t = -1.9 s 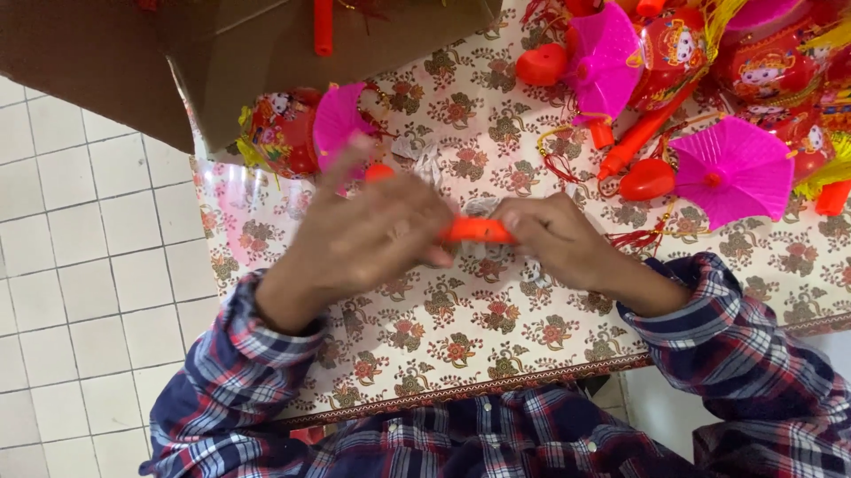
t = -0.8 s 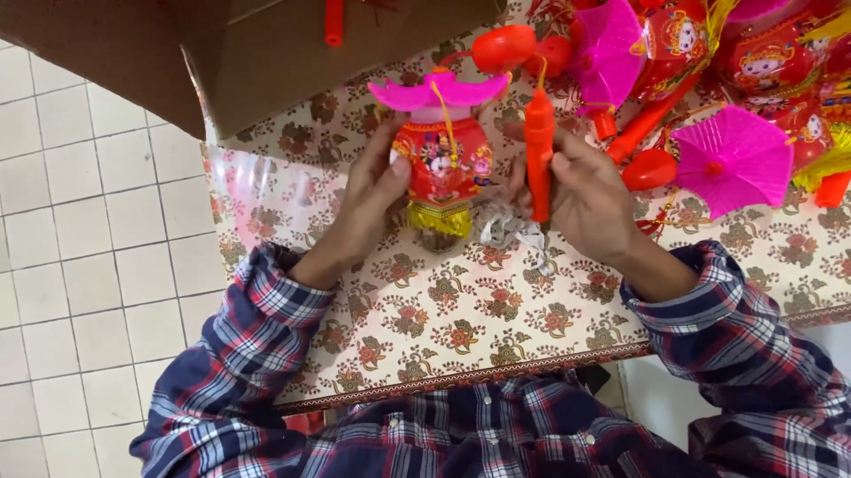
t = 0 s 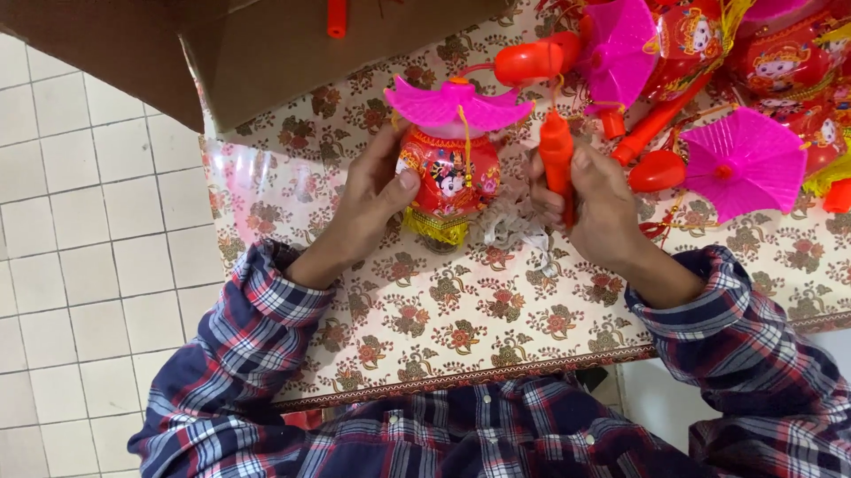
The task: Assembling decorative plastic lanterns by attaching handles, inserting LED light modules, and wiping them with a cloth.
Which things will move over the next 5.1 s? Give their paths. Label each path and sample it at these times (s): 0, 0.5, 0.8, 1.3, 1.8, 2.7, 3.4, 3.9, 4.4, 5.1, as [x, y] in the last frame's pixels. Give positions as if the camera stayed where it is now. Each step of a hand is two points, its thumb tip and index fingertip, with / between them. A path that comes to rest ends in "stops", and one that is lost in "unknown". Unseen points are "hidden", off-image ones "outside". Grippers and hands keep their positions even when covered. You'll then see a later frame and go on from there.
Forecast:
red lantern with pink roof: [449, 157] [449, 158] [450, 159] [413, 121] [369, 123] [356, 111] stops
orange plastic lantern handle: [558, 165] [544, 163] [547, 160] [539, 149] [524, 169] [492, 220] [494, 214] [498, 200] [494, 199] [502, 224]
crumpled white cloth: [516, 226] [516, 226] [516, 226] [516, 226] [516, 226] [516, 226] [516, 226] [514, 238] [509, 155] [509, 155]
left hand: [421, 176]/[438, 113] [422, 175]/[441, 120] [426, 177]/[442, 127] [424, 174]/[382, 85] [370, 164]/[367, 84] [489, 225]/[469, 204] [485, 221]/[465, 195] [463, 194]/[454, 182] [462, 196]/[457, 181] [490, 238]/[468, 210]
right hand: [581, 149]/[533, 167] [562, 172]/[528, 147] [558, 171]/[523, 150] [548, 162]/[524, 151] [521, 178]/[511, 145] [488, 224]/[490, 204] [483, 228]/[501, 199] [503, 205]/[517, 137] [511, 206]/[517, 185] [492, 234]/[505, 211]

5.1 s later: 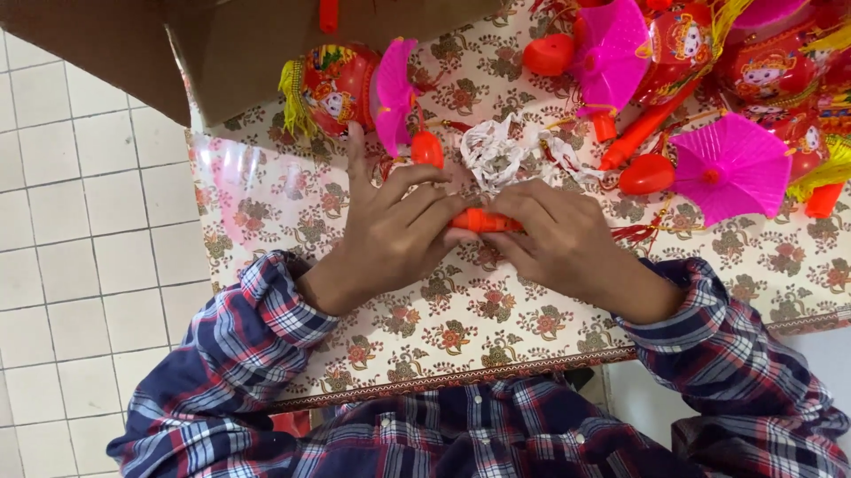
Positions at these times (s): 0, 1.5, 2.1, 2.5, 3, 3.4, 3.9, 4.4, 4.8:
orange plastic lantern handle: [495, 222] [486, 204] [493, 198] [481, 215] [478, 226] [492, 213] [487, 203] [483, 216] [487, 206]
left hand: [482, 235]/[460, 207] [404, 182]/[420, 165] [406, 182]/[422, 167] [414, 189]/[426, 170] [421, 189]/[426, 173] [423, 194]/[427, 176] [467, 213]/[456, 189] [476, 222]/[463, 209] [465, 214]/[452, 194]
right hand: [483, 231]/[498, 209] [473, 219]/[429, 217] [480, 204]/[462, 199] [442, 219]/[433, 221] [425, 227]/[429, 238] [441, 218]/[459, 236] [476, 212]/[493, 192] [462, 228]/[486, 205] [479, 205]/[476, 185]

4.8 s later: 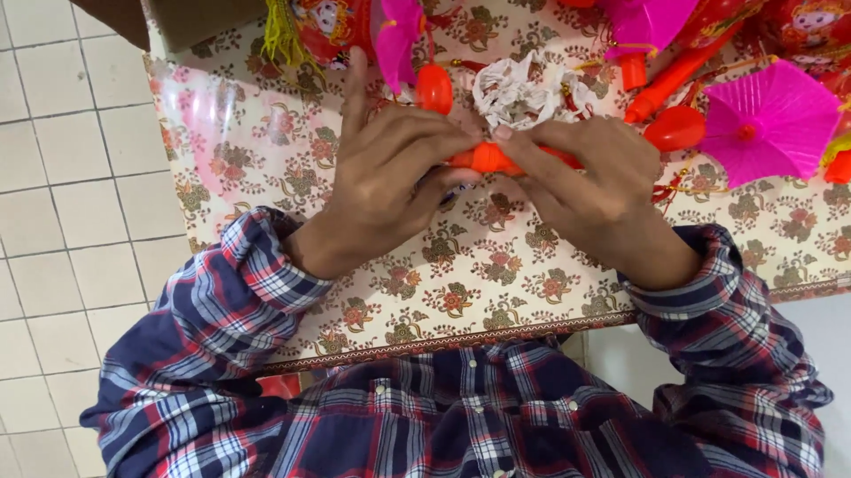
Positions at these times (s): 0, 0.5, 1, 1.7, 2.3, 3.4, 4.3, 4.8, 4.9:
red lantern with pink roof: [346, 29] [346, 29] [346, 29] [346, 29] [346, 29] [346, 29] [382, 59] stops
orange plastic lantern handle: [508, 159] [505, 162] [518, 164] [509, 161] [507, 163] [509, 195] [617, 53] [507, 57] [502, 49]
left hand: [483, 167]/[469, 144] [483, 169]/[468, 144] [482, 162]/[471, 145] [483, 162]/[477, 146] [482, 165]/[476, 147] [482, 185]/[491, 177] [359, 62]/outside [349, 56]/[379, 38] [374, 70]/[385, 38]
right hand: [496, 158]/[500, 134] [493, 183]/[509, 151] [494, 189]/[523, 143] [525, 170]/[512, 136] [474, 200]/[509, 149] [519, 199]/[491, 181] [604, 47]/[636, 30] [493, 71]/[509, 47] [474, 113]/[495, 76]

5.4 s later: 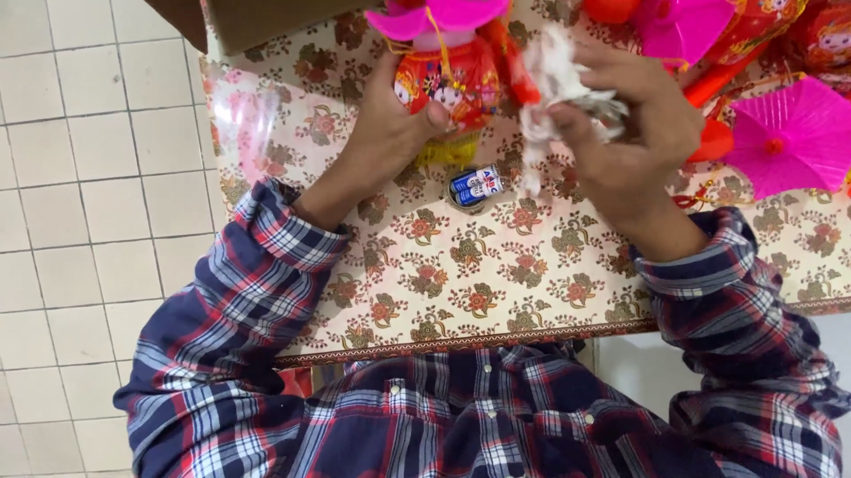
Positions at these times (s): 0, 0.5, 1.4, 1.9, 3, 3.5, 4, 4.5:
red lantern with pink roof: [445, 73] [440, 61] [421, 70] [423, 83] [410, 94] [421, 96] [413, 44] [452, 65]
crumpled white cloth: [561, 96] [455, 122] [478, 102] [474, 116] [438, 129] [486, 106] [474, 115] [530, 85]
left hand: [438, 113]/[432, 46] [406, 89]/[416, 37] [400, 77]/[397, 43] [423, 100]/[402, 51] [362, 65]/[373, 91] [350, 51]/[384, 39] [398, 60]/[425, 60] [456, 118]/[442, 35]
right hand: [562, 109]/[585, 75] [450, 130]/[445, 123] [480, 90]/[495, 82] [491, 88]/[490, 86] [450, 136]/[462, 127] [503, 80]/[492, 67] [480, 93]/[482, 98] [527, 55]/[520, 39]

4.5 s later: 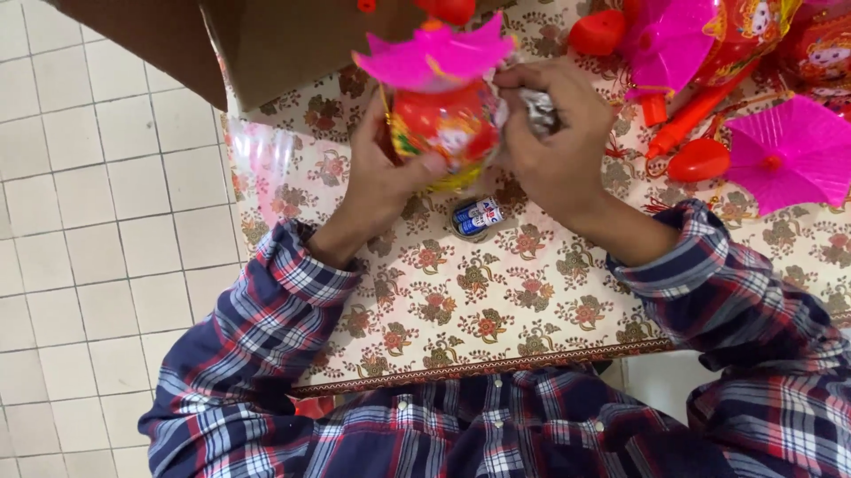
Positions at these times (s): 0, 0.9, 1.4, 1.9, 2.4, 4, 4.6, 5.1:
red lantern with pink roof: [441, 113] [452, 106] [465, 118] [481, 127] [397, 89] [415, 69] [649, 26] outside
orange plastic lantern handle: [490, 114] [490, 114] [490, 114] [490, 114] [490, 114] [553, 13] outside outside
crumpled white cloth: [525, 113] [525, 109] [537, 91] [549, 73] [561, 56] hidden hidden hidden
left hand: [448, 161]/[433, 84] [422, 157]/[434, 72] [449, 179]/[439, 81] [470, 190]/[444, 91] [354, 118]/[377, 77] [391, 136]/[362, 27] [598, 146]/outside unknown
right hand: [514, 94]/[506, 80] [529, 92]/[511, 54] [523, 72]/[494, 60] [517, 82]/[520, 114] [561, 27]/[552, 32] [540, 57]/outside [788, 146]/outside outside

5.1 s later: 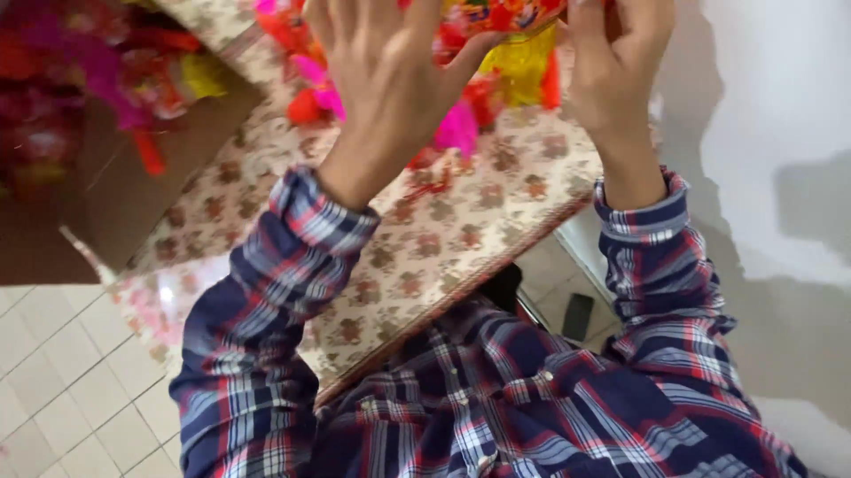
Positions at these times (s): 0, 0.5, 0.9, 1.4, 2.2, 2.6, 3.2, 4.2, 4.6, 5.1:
red lantern with pink roof: [499, 16] [475, 8] outside outside stops
orange plastic lantern handle: [605, 16] [527, 0] outside [517, 20] stops
red lantern with pink roof: [153, 86] [153, 86] [153, 86] [153, 86] [153, 86] [153, 86] [128, 100] [232, 198] [242, 176] [282, 146]
orange plastic lantern handle: [146, 149] [146, 149] [146, 149] [146, 149] [146, 149] [146, 149] [68, 151] [150, 304] [148, 317] [148, 317]
right hand: outside [535, 11]/outside [505, 19]/outside outside [300, 61]/[297, 52] [174, 140]/[153, 78] [123, 140]/[85, 57] [220, 244]/[198, 166] [219, 183]/[227, 143] [265, 128]/[232, 100]

